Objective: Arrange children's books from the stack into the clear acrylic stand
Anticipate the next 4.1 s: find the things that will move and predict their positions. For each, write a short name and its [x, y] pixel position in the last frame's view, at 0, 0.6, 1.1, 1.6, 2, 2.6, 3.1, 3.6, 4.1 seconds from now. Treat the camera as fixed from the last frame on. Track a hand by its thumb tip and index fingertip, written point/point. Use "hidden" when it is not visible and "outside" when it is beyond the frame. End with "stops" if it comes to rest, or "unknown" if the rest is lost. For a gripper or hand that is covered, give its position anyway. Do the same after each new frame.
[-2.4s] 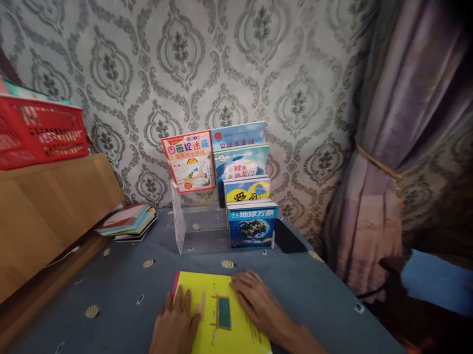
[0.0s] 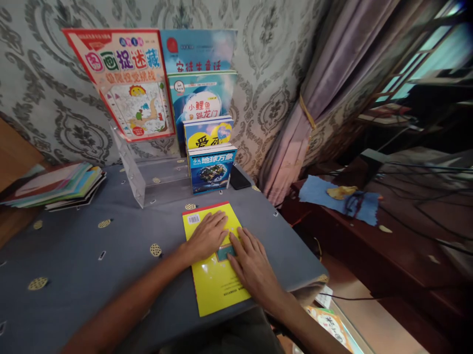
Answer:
yellow math workbook: [218, 254] [224, 251] [223, 246] [223, 245] [223, 248] [218, 249] [221, 249] stops
left hand: [225, 231]/[227, 219] [183, 235]/[193, 221] [189, 227]/[192, 221] [188, 225]/[191, 221] [176, 221]/[182, 207] [182, 225]/[185, 210] [185, 227]/[188, 220] [220, 220]/[225, 212] [219, 219]/[223, 213]
right hand: [230, 253]/[228, 236] [186, 238]/[177, 216] [198, 235]/[191, 215] [226, 212]/[217, 203] [223, 217]/[214, 209] [195, 240]/[186, 227] [229, 214]/[217, 208] [232, 216]/[218, 207] [261, 270]/[244, 256]

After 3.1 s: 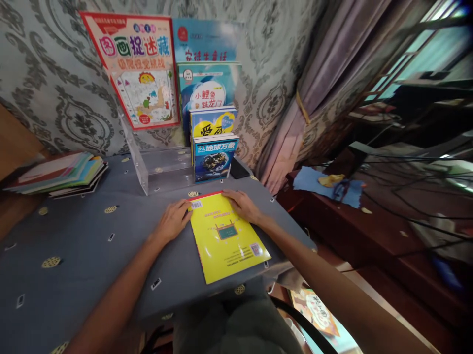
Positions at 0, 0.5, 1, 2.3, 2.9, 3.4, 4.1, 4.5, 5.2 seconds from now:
left hand: [191, 211]/[193, 205] [222, 204]/[227, 198] [222, 204]/[226, 198] [207, 196]/[213, 197] [204, 196]/[211, 197] [204, 197]/[211, 197] [206, 202]/[214, 198] [207, 202]/[214, 199] [204, 198]/[209, 196]
right hand: [231, 199]/[220, 194] [234, 202]/[220, 194] [261, 244]/[247, 233] [274, 264]/[261, 257] [207, 280]/[194, 268] [261, 281]/[246, 266] [205, 256]/[195, 244] [239, 234]/[227, 225] [200, 238]/[192, 228]

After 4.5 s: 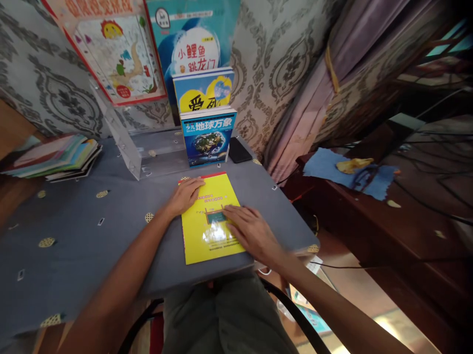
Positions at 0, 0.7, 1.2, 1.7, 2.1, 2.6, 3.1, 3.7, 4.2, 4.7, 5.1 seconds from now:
yellow math workbook: [214, 214] [215, 214] [215, 213] [216, 215] [216, 215] [215, 214] [213, 212] [216, 214] [213, 214] [220, 257] [224, 239]
left hand: [199, 188]/[207, 185] [195, 184]/[202, 182] [193, 179]/[199, 179] [182, 169]/[191, 172] [176, 164]/[189, 169] [183, 169]/[191, 172] [227, 204]/[230, 192] [251, 273]/[262, 253] [212, 267]/[210, 233] [180, 295]/[205, 282] [169, 252]/[170, 224]
right hand: [228, 224]/[217, 214] [186, 227]/[179, 216] [229, 209]/[222, 201] [192, 206]/[184, 198] [185, 194]/[180, 190] [227, 181]/[217, 177] [227, 175]/[221, 167] [226, 178]/[220, 170] [228, 196]/[221, 186] [258, 286]/[242, 245] [265, 241]/[250, 237]

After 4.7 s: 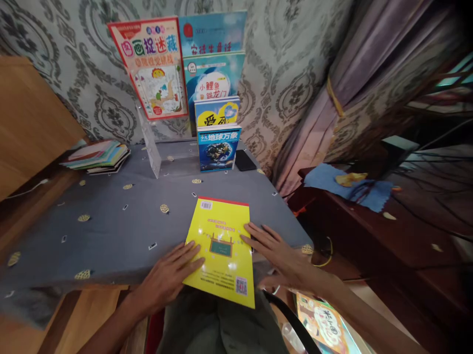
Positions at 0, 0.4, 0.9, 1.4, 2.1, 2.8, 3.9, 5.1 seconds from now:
yellow math workbook: [220, 244] [224, 218] [221, 198] [220, 208] [222, 209] [222, 211] [220, 209] [199, 208]
left hand: [184, 270]/[206, 259] [183, 217]/[185, 200] [200, 197]/[190, 184] [195, 202]/[196, 196] [193, 198]/[195, 192] [209, 193]/[210, 187] [236, 248]/[244, 228] [229, 202]/[220, 201]
right hand: [253, 275]/[240, 237] [257, 225]/[246, 223] [241, 189]/[240, 196] [239, 198]/[239, 196] [195, 188]/[190, 181] [232, 175]/[225, 174] [230, 182]/[224, 176] [233, 175]/[226, 174]

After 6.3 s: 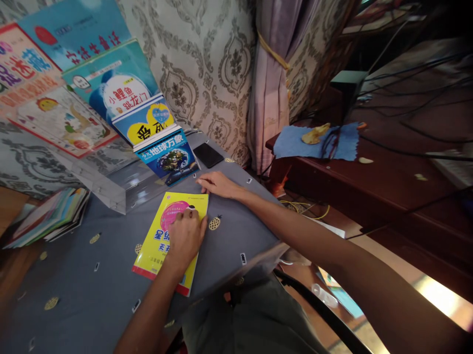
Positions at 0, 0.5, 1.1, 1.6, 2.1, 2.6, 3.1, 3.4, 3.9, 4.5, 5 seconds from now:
yellow math workbook: [173, 238] [173, 238] [173, 239] [173, 239] [172, 235] [173, 230] [171, 231] [171, 231] [169, 233] [174, 231] [158, 231]
left hand: [204, 215]/[196, 218] [204, 215]/[201, 203] [206, 214]/[209, 201] [210, 214]/[211, 200] [191, 287]/[196, 250] [209, 266]/[203, 238] [197, 289]/[202, 272] [197, 290]/[203, 271] [149, 291]/[154, 277] [149, 236]/[153, 236] [116, 245]/[134, 234]
right hand: [197, 181]/[199, 190] [187, 191]/[179, 191] [209, 194]/[201, 195] [210, 197]/[206, 199] [206, 202]/[203, 199] [200, 212]/[191, 207] [220, 276]/[205, 272] [221, 273]/[206, 273] [214, 270]/[204, 271] [201, 230]/[192, 216] [173, 213]/[179, 211]

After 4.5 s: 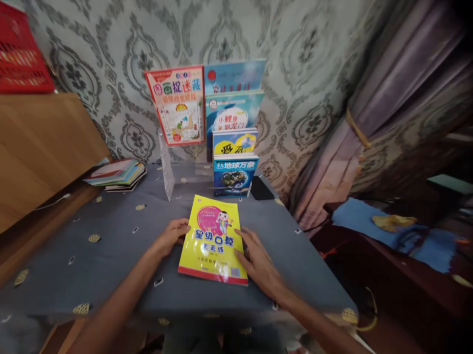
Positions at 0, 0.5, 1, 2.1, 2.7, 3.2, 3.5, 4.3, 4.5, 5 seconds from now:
yellow math workbook: [214, 236] [217, 228] [214, 246] [189, 187] [159, 95] [168, 88] [168, 90] [168, 85] [168, 85] [167, 79]
left hand: [197, 228]/[194, 230] [187, 220]/[193, 219] [190, 232]/[191, 236] [166, 187]/[171, 186] [127, 105]/[130, 103] [141, 96]/[141, 98] [143, 99]/[144, 100] [141, 93]/[143, 93] [141, 92]/[143, 93] [140, 88]/[141, 88]
right hand: [238, 249]/[233, 232] [242, 221]/[235, 222] [233, 236]/[223, 231] [207, 179]/[206, 184] [185, 83]/[187, 83] [188, 76]/[187, 66] [187, 79]/[187, 71] [184, 71]/[185, 66] [184, 67]/[187, 66] [188, 59]/[188, 61]

